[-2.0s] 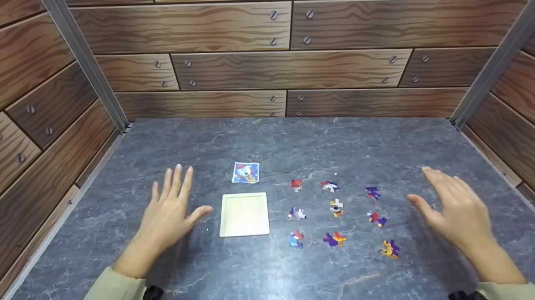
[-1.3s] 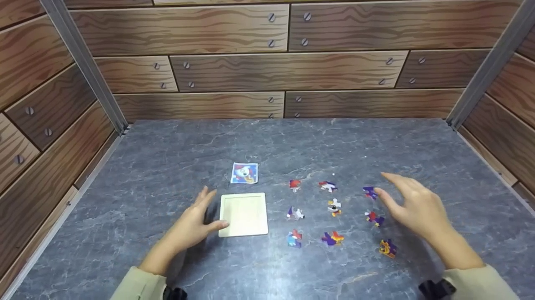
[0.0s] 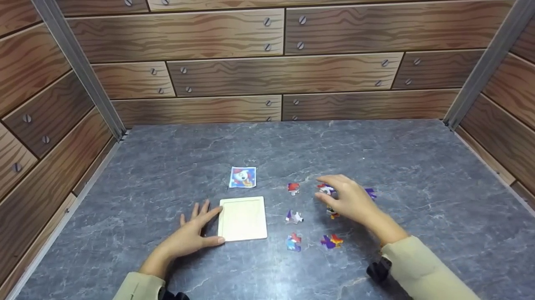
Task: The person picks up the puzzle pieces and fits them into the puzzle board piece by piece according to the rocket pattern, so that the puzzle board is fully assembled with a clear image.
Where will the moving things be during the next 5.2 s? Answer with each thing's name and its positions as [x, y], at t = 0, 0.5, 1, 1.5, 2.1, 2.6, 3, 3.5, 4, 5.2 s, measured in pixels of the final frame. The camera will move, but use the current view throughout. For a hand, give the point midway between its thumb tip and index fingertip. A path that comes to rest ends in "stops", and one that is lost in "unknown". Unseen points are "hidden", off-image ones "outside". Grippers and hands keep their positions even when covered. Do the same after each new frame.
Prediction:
red corner puzzle piece: [293, 187] [293, 187] [293, 187] [293, 187] [294, 187] [296, 182] [294, 180] [280, 184] [263, 190] [235, 206]
right hand: [322, 190] [312, 186] [307, 189] [304, 190] [303, 192] [306, 187] [304, 186] [289, 190] [274, 197] [249, 211]

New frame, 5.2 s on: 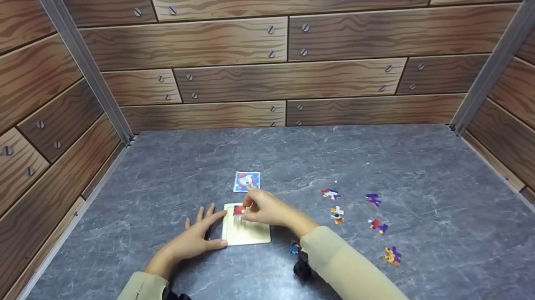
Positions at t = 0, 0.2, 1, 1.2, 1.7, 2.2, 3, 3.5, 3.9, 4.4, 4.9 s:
right hand: [253, 215] [250, 217] [247, 214] [246, 213] [248, 211] [253, 208] [270, 205] [287, 202] [303, 199] [328, 196] [340, 196]

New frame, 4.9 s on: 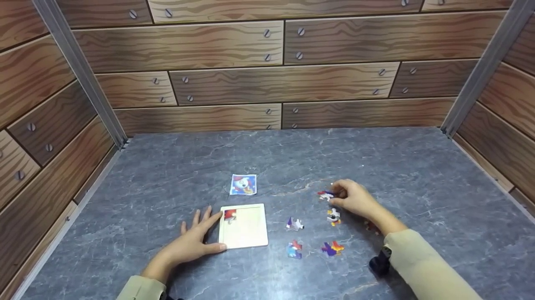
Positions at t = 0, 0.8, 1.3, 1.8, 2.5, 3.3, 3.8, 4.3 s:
red, white and purple puzzle piece: [327, 196] [326, 196] [325, 193] [314, 195] [282, 203] [255, 215] [245, 214] [242, 214]
right hand: [336, 198] [336, 202] [334, 199] [323, 202] [292, 209] [267, 219] [259, 219] [256, 217]

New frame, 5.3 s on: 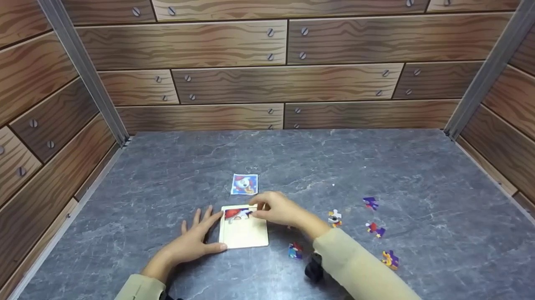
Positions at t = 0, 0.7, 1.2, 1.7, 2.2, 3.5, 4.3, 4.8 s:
purple corner puzzle piece: [370, 203] [370, 203] [370, 203] [370, 203] [370, 203] [373, 202] [369, 201] [351, 202]
right hand: [259, 212] [293, 206] [324, 201] [356, 199] [377, 199] [379, 207] [376, 205] [358, 208]

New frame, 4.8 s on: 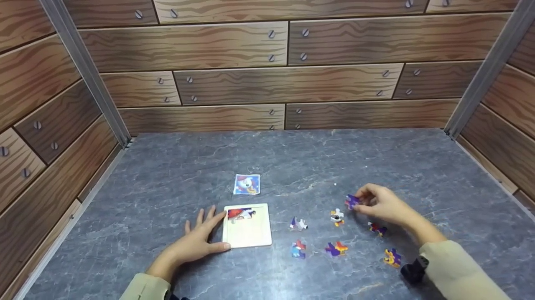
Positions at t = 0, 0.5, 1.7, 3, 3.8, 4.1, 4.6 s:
purple corner puzzle piece: [353, 201] [324, 202] [265, 212] [257, 213] stops
right hand: [360, 207] [332, 207] [277, 216] [265, 214] [271, 211] [280, 207] [300, 211]

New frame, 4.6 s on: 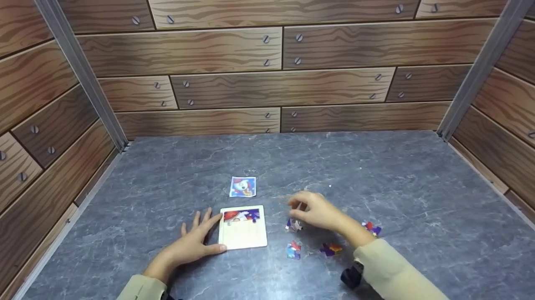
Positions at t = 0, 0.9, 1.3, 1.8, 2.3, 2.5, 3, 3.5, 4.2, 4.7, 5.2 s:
white and purple puzzle piece: [293, 226] [293, 226] [293, 224] [293, 224] [291, 221] [288, 220] [278, 218] [261, 219] [237, 225] [233, 225] [232, 225]
right hand: [295, 212] [303, 229] [304, 228] [304, 227] [302, 224] [299, 223] [289, 222] [274, 224] [251, 230] [247, 230] [246, 230]

